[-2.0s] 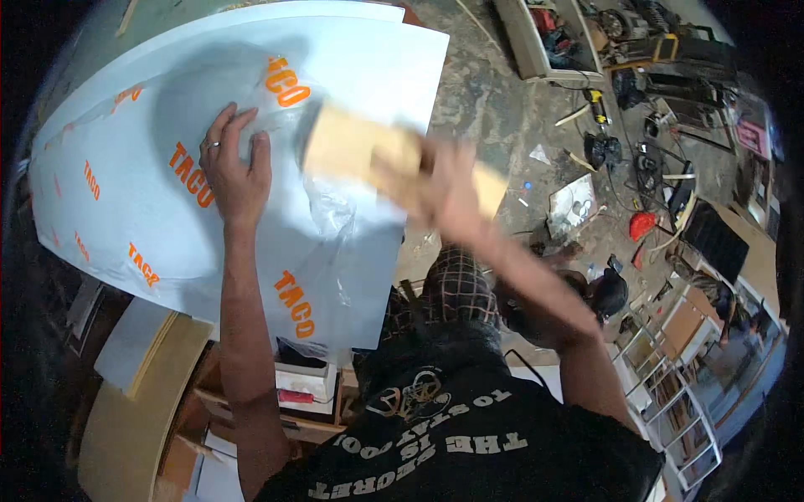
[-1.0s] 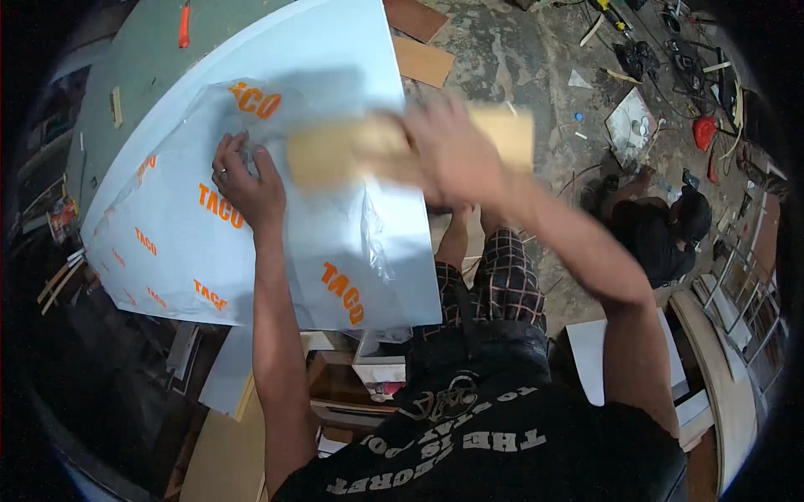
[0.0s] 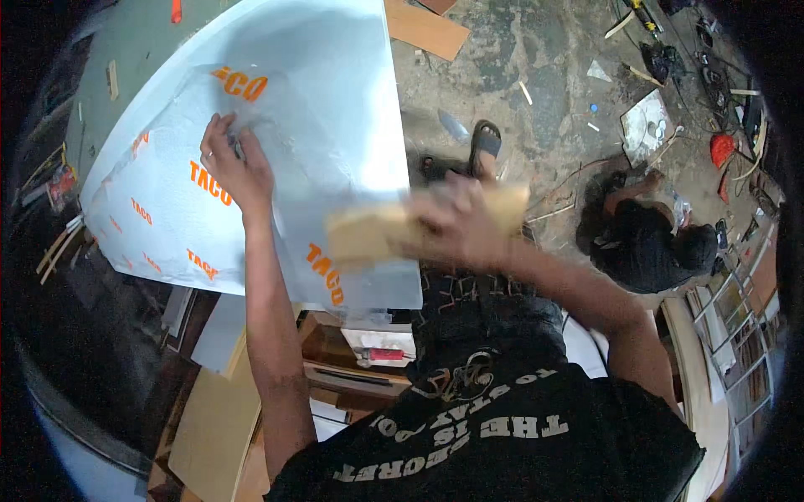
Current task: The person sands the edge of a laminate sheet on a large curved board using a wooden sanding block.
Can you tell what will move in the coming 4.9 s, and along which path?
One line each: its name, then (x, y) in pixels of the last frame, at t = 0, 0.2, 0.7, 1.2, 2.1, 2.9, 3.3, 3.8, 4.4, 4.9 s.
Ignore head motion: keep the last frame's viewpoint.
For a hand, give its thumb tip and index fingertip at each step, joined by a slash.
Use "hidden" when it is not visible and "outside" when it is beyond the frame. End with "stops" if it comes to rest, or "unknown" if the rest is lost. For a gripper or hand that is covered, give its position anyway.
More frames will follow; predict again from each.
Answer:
wooden sanding block: (427, 223) (369, 172) (349, 112) (384, 150) (371, 19) (377, 248) (377, 244) (416, 246) (424, 303) (431, 267)
left hand: (245, 128)/(231, 114) (246, 126)/(232, 112) (247, 130)/(232, 113) (246, 135)/(234, 119) (248, 136)/(234, 121) (249, 96)/(230, 76) (251, 87)/(234, 67) (252, 98)/(235, 75) (256, 101)/(240, 80) (253, 109)/(243, 86)
right hand: (416, 243)/(389, 227) (357, 199)/(320, 183) (349, 163)/(314, 140) (382, 186)/(354, 163) (354, 49)/(326, 22) (362, 272)/(339, 258) (371, 266)/(356, 247) (401, 260)/(384, 246) (412, 324)/(394, 307) (418, 294)/(393, 286)

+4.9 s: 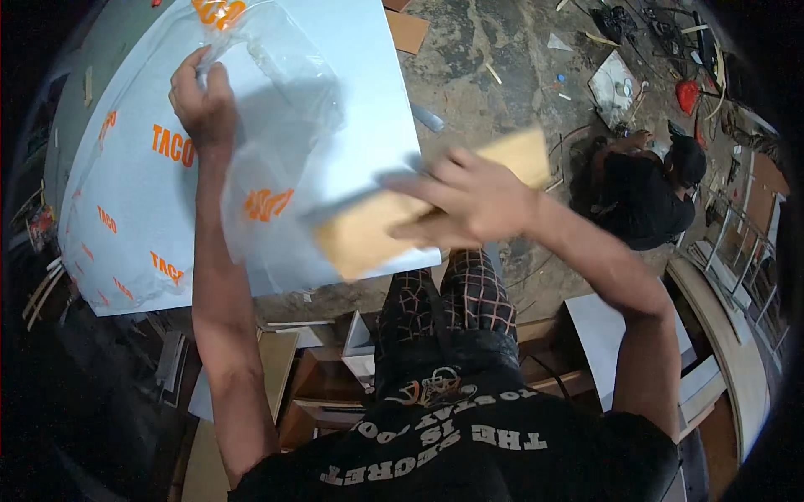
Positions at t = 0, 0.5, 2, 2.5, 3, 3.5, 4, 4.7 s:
wooden sanding block: (435, 201) (360, 103) (537, 193) (553, 252) (483, 305) (416, 305) (407, 310) (425, 248)
left hand: (215, 68)/(207, 49) (206, 75)/(204, 59) (185, 87)/(182, 75) (405, 100)/(374, 52) (406, 144)/(404, 88) (324, 229)/(341, 190) (316, 265)/(329, 204) (248, 301)/(226, 277)
right hand: (425, 245)/(390, 233) (346, 139)/(305, 130) (522, 217)/(515, 177) (551, 257)/(550, 252) (499, 290)/(479, 289) (425, 303)/(407, 298) (415, 306)/(400, 301) (415, 247)/(428, 241)

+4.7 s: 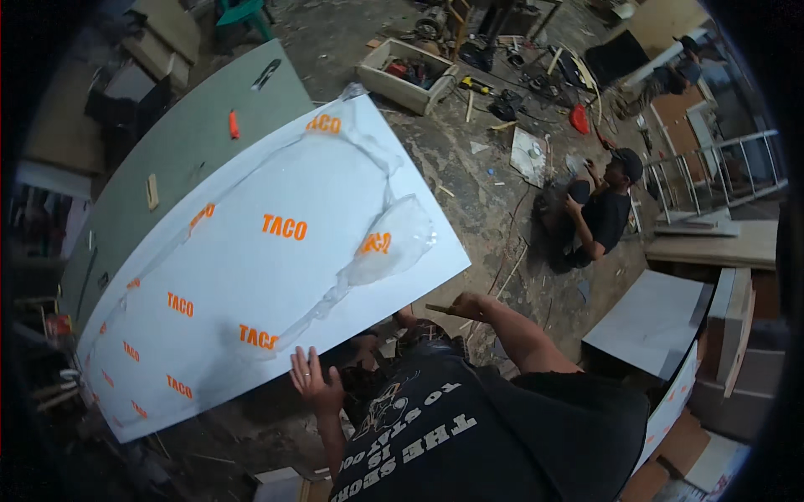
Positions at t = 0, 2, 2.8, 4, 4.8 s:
wooden sanding block: (452, 311) (212, 442) hidden (143, 457) (123, 436)
left hand: (332, 368)/(311, 348) (295, 501)/(298, 499) (182, 472)/(183, 465) (111, 405)/(105, 395) (108, 403)/(105, 394)
right hand: (446, 311)/(452, 307) (213, 445)/(215, 440) (194, 449)/(200, 443) (143, 456)/(141, 454) (126, 437)/(117, 432)

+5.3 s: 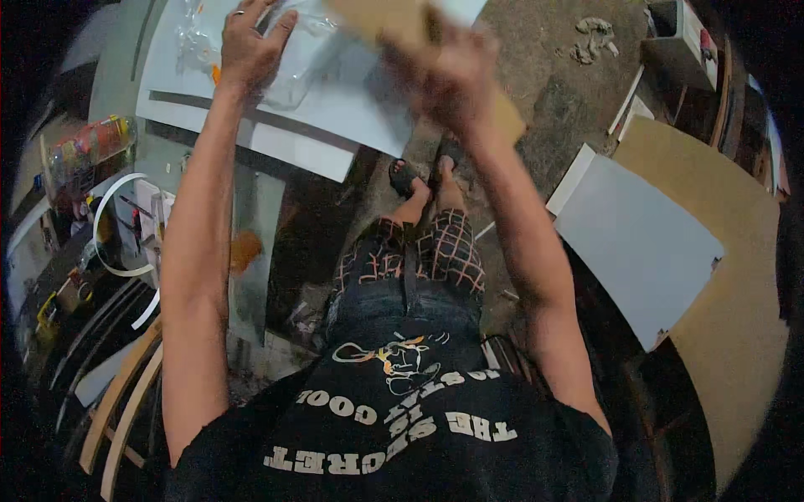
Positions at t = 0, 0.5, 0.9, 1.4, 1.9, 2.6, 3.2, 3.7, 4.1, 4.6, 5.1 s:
wooden sanding block: (430, 65) (454, 45) (436, 69) (433, 44) (488, 17) (505, 58) (500, 24) (514, 4) (538, 2) outside outside
left hand: (295, 11)/outside (291, 11)/outside (288, 12)/outside (287, 10)/outside (284, 9)/outside (277, 21)/(278, 5) (273, 30)/(274, 10) (262, 42)/(261, 24) (262, 48)/(256, 26) (256, 56)/(229, 39) (252, 57)/(226, 39)
right hand: (411, 71)/(393, 43) (414, 40)/(392, 12) (428, 76)/(410, 48) (410, 61)/(395, 28) (446, 5)/outside (481, 51)/(462, 26) (487, 16)/outside (495, 1)/outside outside outside outside

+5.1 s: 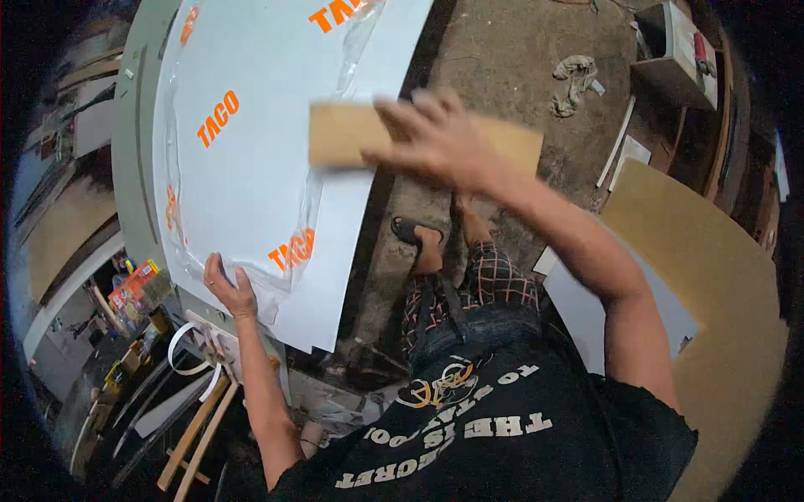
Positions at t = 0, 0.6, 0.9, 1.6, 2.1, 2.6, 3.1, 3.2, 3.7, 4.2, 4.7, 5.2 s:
wooden sanding block: (425, 141) (419, 36) (435, 136) outside outside (468, 16) (427, 103) (418, 119) (372, 202) (413, 111) (419, 180) (393, 213)
left hand: (239, 268)/(217, 255) (265, 92)/(242, 74) (267, 51)/(247, 39) (265, 54)/(248, 41) (266, 55)/(249, 41) (266, 52)/(248, 38) (271, 110)/(267, 79) (278, 158)/(278, 125) (276, 171)/(276, 142) (272, 178)/(274, 150) (271, 183)/(269, 155) (271, 177)/(261, 150)
right hand: (401, 127)/(362, 127) (390, 52)/(362, 39) (416, 129)/(381, 123) (411, 9)/outside (401, 7)/outside (381, 59)/(391, 22) (364, 170)/(363, 152) (359, 182)/(358, 169) (362, 225)/(352, 209) (374, 123)/(359, 104) (393, 182)/(363, 170) (372, 211)/(342, 204)

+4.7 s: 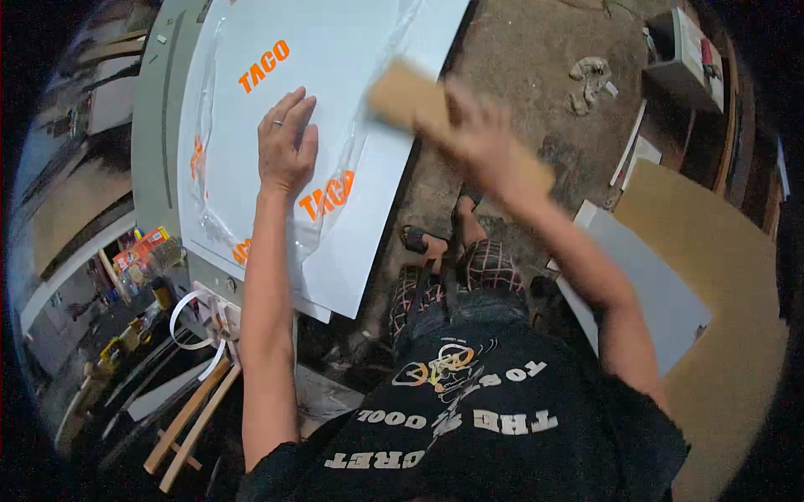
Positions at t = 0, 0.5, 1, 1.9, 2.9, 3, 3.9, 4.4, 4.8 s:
wooden sanding block: (460, 131) (433, 160) (447, 191) (467, 83) (482, 4) outside outside outside outside
left hand: (309, 129)/(311, 100) (309, 124)/(303, 95) (293, 120)/(279, 96) outside outside outside outside stops
right hand: (433, 134)/(408, 116) (412, 158)/(384, 146) (431, 199)/(406, 191) (446, 97)/(440, 72) (464, 1)/outside outside outside outside outside

